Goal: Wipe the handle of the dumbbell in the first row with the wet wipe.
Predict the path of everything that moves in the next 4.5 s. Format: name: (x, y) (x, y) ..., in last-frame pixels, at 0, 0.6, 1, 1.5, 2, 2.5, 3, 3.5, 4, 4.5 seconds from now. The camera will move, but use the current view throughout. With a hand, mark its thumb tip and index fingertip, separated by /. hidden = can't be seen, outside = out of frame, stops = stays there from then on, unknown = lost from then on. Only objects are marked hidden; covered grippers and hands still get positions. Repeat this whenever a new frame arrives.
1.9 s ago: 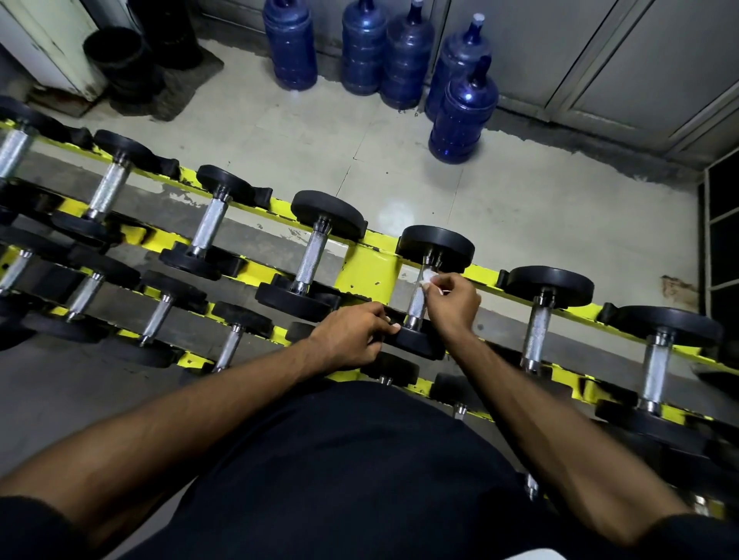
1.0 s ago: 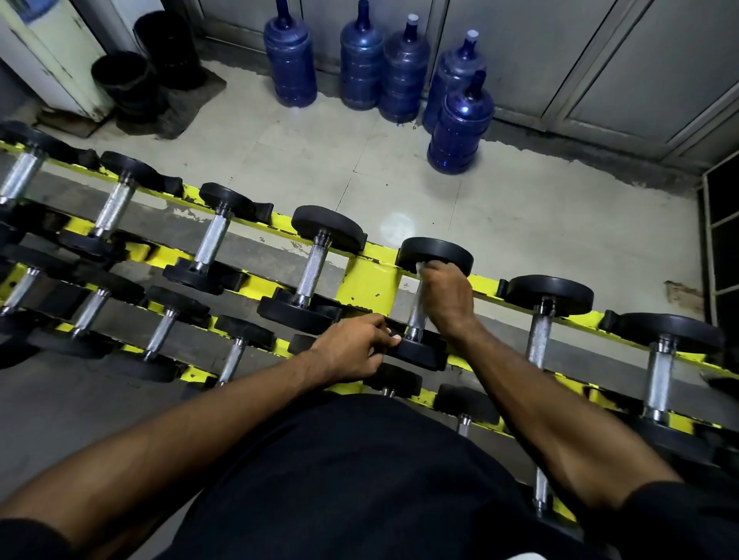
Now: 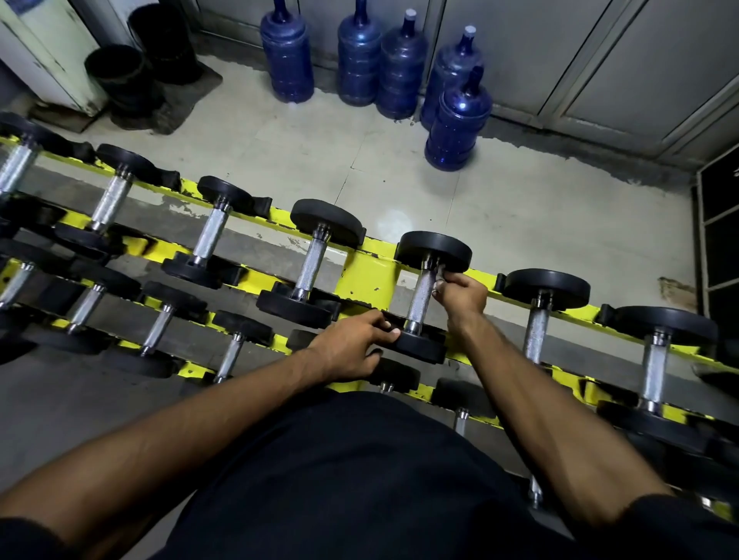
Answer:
small white wet wipe: (439, 285) (433, 306) (427, 278) (429, 283) (432, 288) (434, 294) (432, 305) stops
right hand: (436, 291)/(438, 278) (429, 305)/(430, 301) (431, 286)/(430, 282) (411, 302)/(409, 296) (415, 302)/(414, 305) (433, 303)/(431, 293) (432, 303)/(431, 290) (418, 295)/(412, 293) (410, 309)/(405, 307) (425, 315)/(428, 305)

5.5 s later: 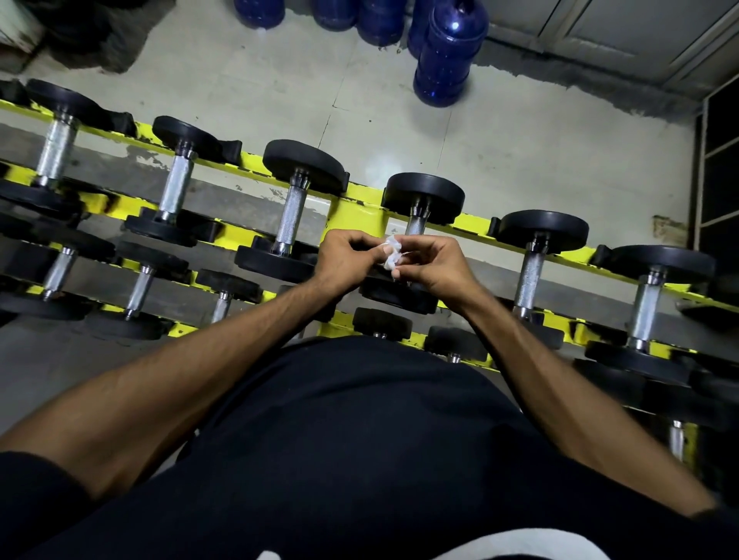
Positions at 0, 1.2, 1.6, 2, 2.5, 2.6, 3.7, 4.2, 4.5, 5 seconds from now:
small white wet wipe: (391, 252) hidden (406, 272) (417, 267) (404, 246) (408, 218) (426, 246) (405, 209) (403, 225) (399, 251)
left hand: (390, 249)/(386, 247) (359, 304)/(386, 283) (370, 296)/(398, 273) (371, 294)/(397, 275) (376, 293)/(400, 274) (377, 292)/(399, 273) (379, 297)/(398, 278) (379, 299)/(397, 278) (372, 306)/(396, 275) (381, 300)/(395, 280)
right hand: (395, 275)/(391, 243) (390, 264)/(401, 262) (409, 275)/(413, 274) (423, 280)/(408, 280) (408, 250)/(406, 242) (411, 224)/(417, 226) (424, 224)/(421, 221) (417, 212)/(412, 208) (405, 222)/(402, 222) (410, 256)/(409, 250)

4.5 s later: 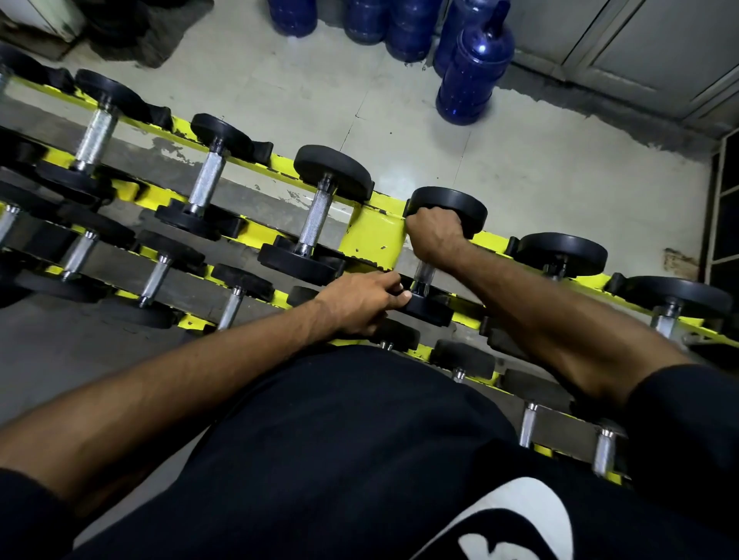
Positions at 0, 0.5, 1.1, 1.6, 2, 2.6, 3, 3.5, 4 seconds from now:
small white wet wipe: (425, 237) (419, 262) (444, 271) (417, 265) (427, 264) (441, 262) (445, 281) (554, 309) (535, 336)
left hand: (389, 314)/(415, 286) (400, 308)/(414, 290) (404, 307)/(414, 295) (400, 308)/(413, 294) (390, 315)/(414, 288) (394, 312)/(414, 289) (404, 302)/(413, 292) (487, 341)/(494, 326) (537, 374)/(542, 342)
right hand: (427, 234)/(424, 234) (429, 268)/(429, 262) (441, 269)/(443, 259) (419, 270)/(420, 267) (417, 263)/(420, 261) (440, 270)/(439, 254) (445, 280)/(450, 275) (552, 304)/(560, 302) (541, 334)/(534, 329)

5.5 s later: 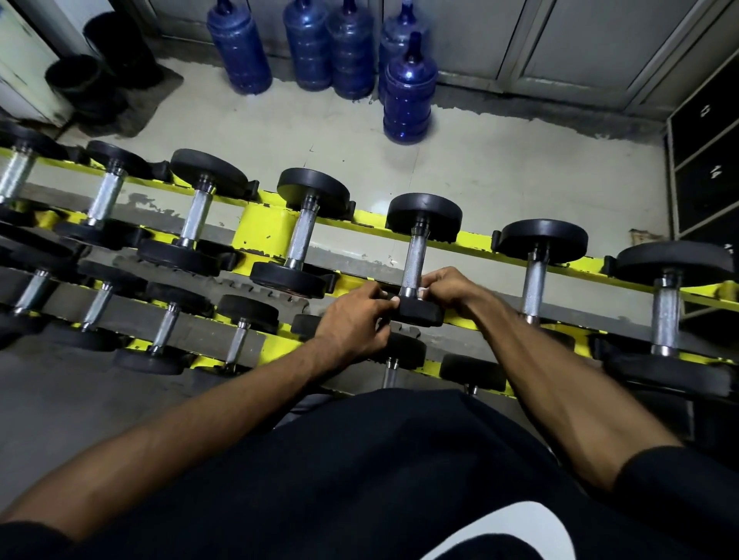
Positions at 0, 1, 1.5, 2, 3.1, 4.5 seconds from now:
small white wet wipe: (423, 292) (402, 287) (414, 258) hidden (424, 277) (414, 252)
left hand: (394, 318)/(399, 295) (382, 333)/(394, 302) (384, 329)/(394, 299) (385, 321)/(396, 299) (398, 306)/(396, 289) (394, 307)/(396, 297)
right hand: (429, 301)/(417, 300) (410, 289)/(400, 282) (416, 262)/(412, 256) (404, 265)/(399, 257) (423, 279)/(425, 273) (413, 260)/(410, 257)

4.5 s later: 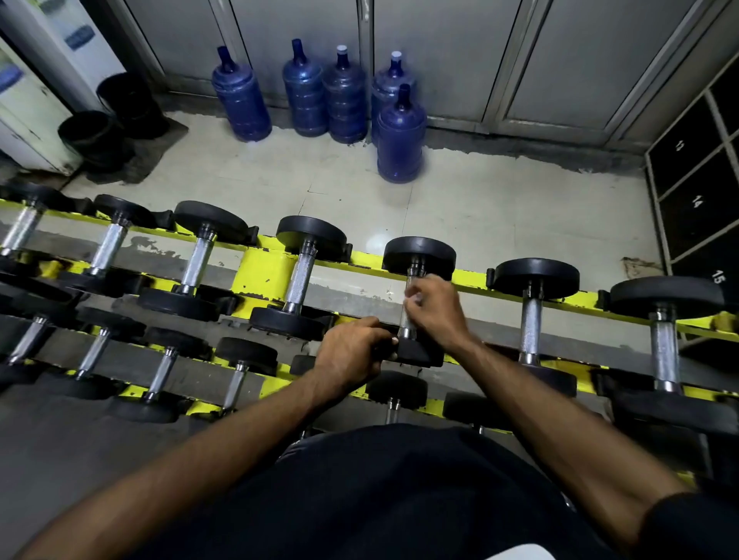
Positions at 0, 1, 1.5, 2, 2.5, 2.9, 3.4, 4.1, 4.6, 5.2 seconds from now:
small white wet wipe: (411, 293) (410, 272) (408, 296) (424, 277) (422, 287) (419, 295) (429, 306) (419, 320) stops
left hand: (393, 350)/(395, 339) (396, 344)/(397, 334) (397, 347)/(399, 335) (397, 348)/(395, 332) (394, 347)/(392, 337) (394, 355)/(396, 341) (395, 361)/(397, 338) (390, 360)/(392, 347) (387, 370)/(398, 335) (384, 369)/(397, 337)
right hand: (411, 301)/(407, 298) (417, 277)/(408, 269) (413, 296)/(404, 291) (421, 283)/(422, 276) (410, 290)/(405, 285) (424, 298)/(418, 298) (422, 311)/(419, 299) (416, 326)/(417, 321) (404, 282)/(397, 282) (420, 327)/(421, 324)

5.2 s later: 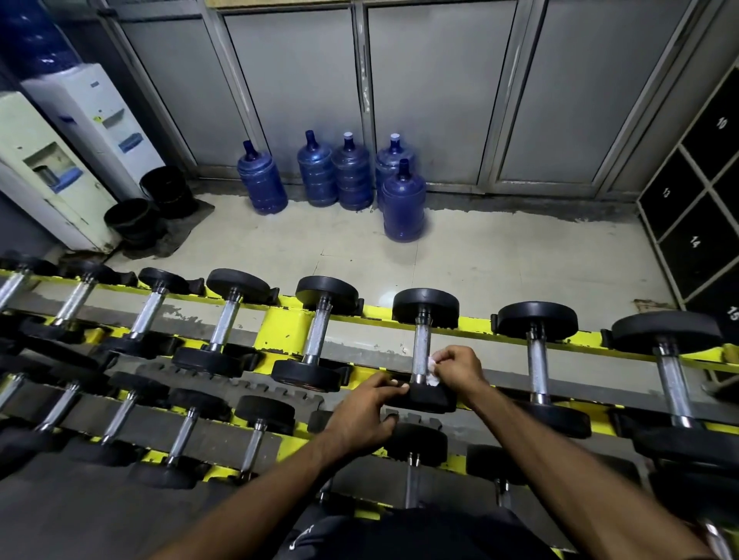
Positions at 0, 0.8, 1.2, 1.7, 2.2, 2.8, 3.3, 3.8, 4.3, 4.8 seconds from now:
small white wet wipe: (432, 369) (411, 374) (402, 381) (481, 345) (511, 370) (520, 407) (561, 360) (540, 396) (546, 395) (554, 402)
left hand: (398, 414)/(409, 382) (396, 412)/(406, 385) (394, 411)/(404, 390) (460, 364)/(454, 329) (511, 369)/(507, 360) (514, 407)/(522, 398) (528, 393)/(527, 374) (554, 418)/(538, 408) (551, 416)/(534, 416) (552, 417)/(535, 414)
right hand: (431, 373)/(432, 370) (416, 379)/(415, 374) (414, 376)/(401, 375) (481, 347)/(480, 335) (509, 368)/(506, 359) (524, 409)/(523, 397) (561, 365)/(562, 360) (544, 398)/(538, 392) (557, 398)/(556, 397) (561, 401)/(553, 404)

